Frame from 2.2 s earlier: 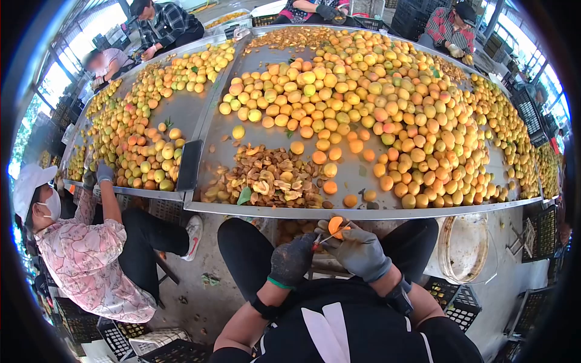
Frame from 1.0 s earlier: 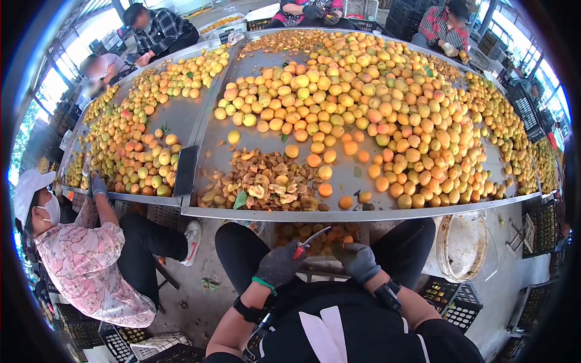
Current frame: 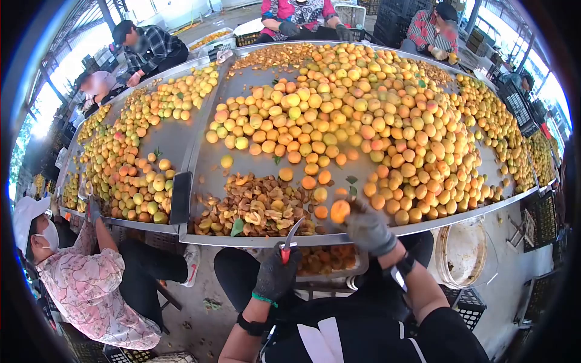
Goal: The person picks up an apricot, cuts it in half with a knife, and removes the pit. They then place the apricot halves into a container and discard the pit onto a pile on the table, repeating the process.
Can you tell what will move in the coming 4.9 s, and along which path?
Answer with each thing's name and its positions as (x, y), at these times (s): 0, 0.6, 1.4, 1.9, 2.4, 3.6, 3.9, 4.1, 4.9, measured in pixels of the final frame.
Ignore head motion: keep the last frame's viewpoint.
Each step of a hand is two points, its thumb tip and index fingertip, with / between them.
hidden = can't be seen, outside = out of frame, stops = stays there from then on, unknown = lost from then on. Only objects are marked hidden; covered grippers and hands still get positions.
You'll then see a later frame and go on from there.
red-handled curved knife: (287, 246) (313, 263) (309, 264) (309, 257) (315, 258) (314, 256) (314, 255) (316, 258) (311, 255)
orange apricot: (340, 211) (334, 246) (330, 247) (329, 240) (330, 243) (328, 242) (329, 245) (330, 245) (337, 251)
left hand: (298, 254)/(294, 250) (310, 271)/(309, 258) (307, 269)/(307, 257) (303, 267)/(301, 250) (306, 267)/(309, 255) (310, 260)/(310, 248) (312, 262)/(314, 246) (307, 264)/(310, 252) (307, 258)/(306, 251)
right hand: (347, 218)/(345, 200) (335, 259)/(333, 239) (326, 259)/(323, 239) (330, 245)/(319, 237) (330, 243)/(319, 239) (329, 247)/(317, 240) (332, 255)/(319, 237) (332, 252)/(321, 238) (341, 256)/(327, 237)

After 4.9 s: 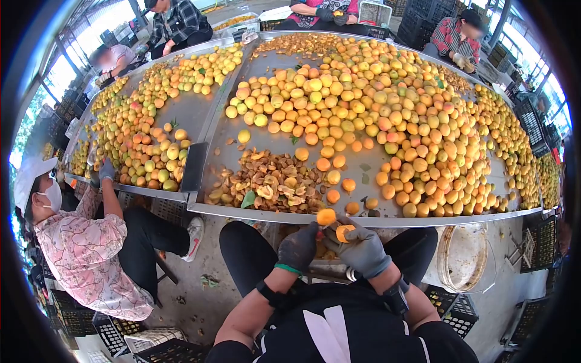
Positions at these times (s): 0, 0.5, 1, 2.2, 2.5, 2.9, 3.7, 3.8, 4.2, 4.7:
red-handled curved knife: (320, 234) (298, 206) (292, 211) (284, 211) (286, 214) (282, 215) (283, 205) (280, 202) (272, 194) (255, 198)
orange apricot: (345, 233) (350, 236) (333, 258) (327, 253) (326, 253) (327, 256) (324, 254) (323, 251) (320, 236) (318, 223)
apricot half: (326, 217) (320, 185) stops
left hand: (315, 237)/(314, 230) (319, 220)/(317, 218) (320, 215)/(317, 204) (305, 208)/(307, 205) (309, 210)/(309, 207) (302, 210)/(302, 210) (300, 201)/(306, 200) (297, 198)/(303, 197) (282, 182)/(288, 187) (271, 188)/(273, 184)
right hand: (350, 236)/(338, 216) (358, 228)/(344, 223) (327, 244)/(322, 246) (331, 252)/(316, 240) (328, 254)/(316, 238) (321, 257)/(317, 243) (323, 252)/(319, 241) (319, 256)/(318, 241) (316, 240)/(311, 225) (317, 229)/(310, 204)

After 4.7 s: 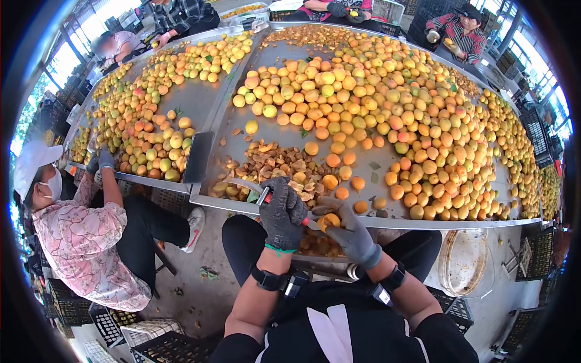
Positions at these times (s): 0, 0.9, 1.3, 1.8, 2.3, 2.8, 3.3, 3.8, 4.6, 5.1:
red-handled curved knife: (265, 194) (270, 200) (265, 187) (242, 188) (263, 200) (271, 214) (268, 214) (280, 214) (284, 223) (335, 239)
orange apricot: (330, 222) (324, 233) (323, 227) (333, 241) hidden hidden hidden hidden hidden hidden
apricot half: (330, 181) (330, 181) (330, 181) (330, 181) (330, 181) (330, 180) (353, 195) hidden hidden hidden
left hand: (283, 184)/(285, 180) (295, 191)/(293, 189) (282, 173)/(284, 173) (255, 170)/(257, 186) (278, 191)/(277, 192) (291, 210)/(289, 208) (288, 210)/(285, 210) (300, 211)/(297, 212) (304, 222)/(302, 224) (343, 242)/(338, 227)
right hand: (327, 229)/(322, 203) (319, 236)/(317, 209) (324, 209)/(314, 207) (331, 234)/(325, 231) (356, 188)/(359, 174) (330, 186)/(333, 173) (359, 194)/(357, 182) (366, 227)/(365, 215) (381, 175)/(379, 167) (341, 228)/(337, 224)

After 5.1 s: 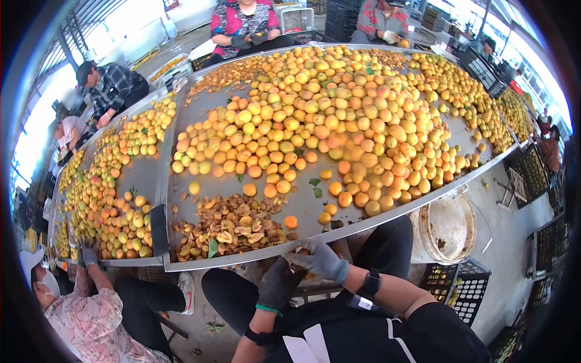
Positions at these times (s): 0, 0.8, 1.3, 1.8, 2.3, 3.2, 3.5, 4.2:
red-handled curved knife: (290, 267) (296, 262) (302, 273) (295, 275) (292, 280) (283, 262) (282, 261) (278, 254)
red-blushed apricot: hidden (337, 249) (330, 252) (320, 256) (309, 261) (285, 252) (285, 248) (278, 245)
left hand: (298, 267)/(289, 255) (303, 274)/(293, 264) (308, 286)/(298, 273) (307, 286)/(291, 277) (298, 287)/(289, 283) (288, 269)/(282, 264) (289, 267)/(281, 261) (277, 261)/(270, 255)
right hand: (287, 257)/(284, 255) (328, 259)/(321, 242) (327, 261)/(318, 247) (322, 265)/(308, 248) (314, 268)/(301, 249) (292, 251)/(282, 234) (297, 247)/(287, 230) (286, 242)/(278, 236)

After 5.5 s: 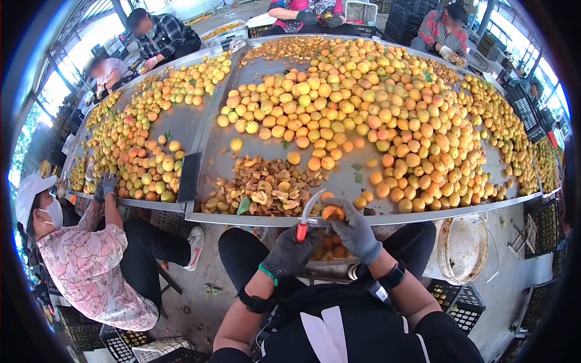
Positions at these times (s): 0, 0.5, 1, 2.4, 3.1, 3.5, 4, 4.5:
red-handled curved knife: (303, 223) (299, 220) (295, 207) (312, 237) (307, 231) (294, 227) (306, 235) (314, 248)
red-blushed apricot: (333, 214) (321, 223) (319, 207) (330, 233) hidden hidden hidden hidden
orange apricot: (327, 197) (327, 197) (327, 197) (327, 197) (327, 197) (334, 205) (347, 218) (339, 232)
left hand: (319, 238)/(317, 241) (316, 231)/(313, 234) (313, 215)/(314, 216) (302, 242)/(303, 234) (313, 246)/(310, 242) (306, 246)/(303, 243) (313, 245)/(308, 238) (316, 255)/(308, 245)
right hand: (331, 224)/(326, 207) (320, 233)/(319, 212) (320, 204)/(315, 198) (335, 244)/(321, 216) (350, 243)/(344, 239) (326, 202)/(323, 193) (347, 221)/(338, 205) (336, 239)/(331, 218)

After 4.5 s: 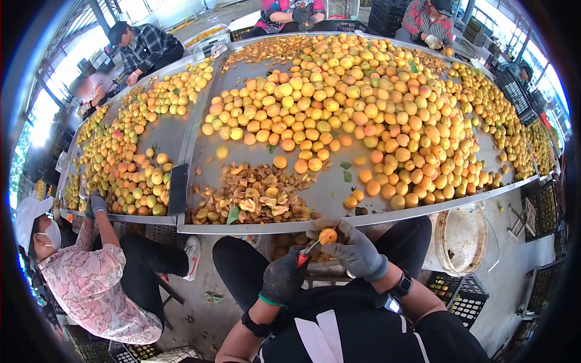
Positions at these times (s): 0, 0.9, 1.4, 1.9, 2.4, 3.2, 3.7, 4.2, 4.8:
red-handled curved knife: (305, 253) (301, 249) (299, 243) (302, 236) (300, 234) (305, 233) (294, 235) (288, 226) (271, 221)
orange apricot: (328, 237) (318, 234) (311, 230) (312, 221) (312, 218) (314, 220) (319, 217) (314, 227) (317, 210)
left hand: (308, 260)/(299, 250) (297, 258)/(295, 250) (300, 248)/(297, 236) (302, 245)/(295, 233) (298, 246)/(292, 232) (303, 241)/(299, 234) (313, 249)/(315, 244) (309, 237)/(306, 226) (292, 229)/(289, 220)
right hand: (325, 245)/(319, 223) (315, 243)/(309, 227) (311, 234)/(301, 223) (308, 227)/(299, 218) (306, 229)/(301, 213) (310, 224)/(303, 218) (319, 224)/(315, 208) (304, 228)/(301, 219) (312, 193)/(312, 195)

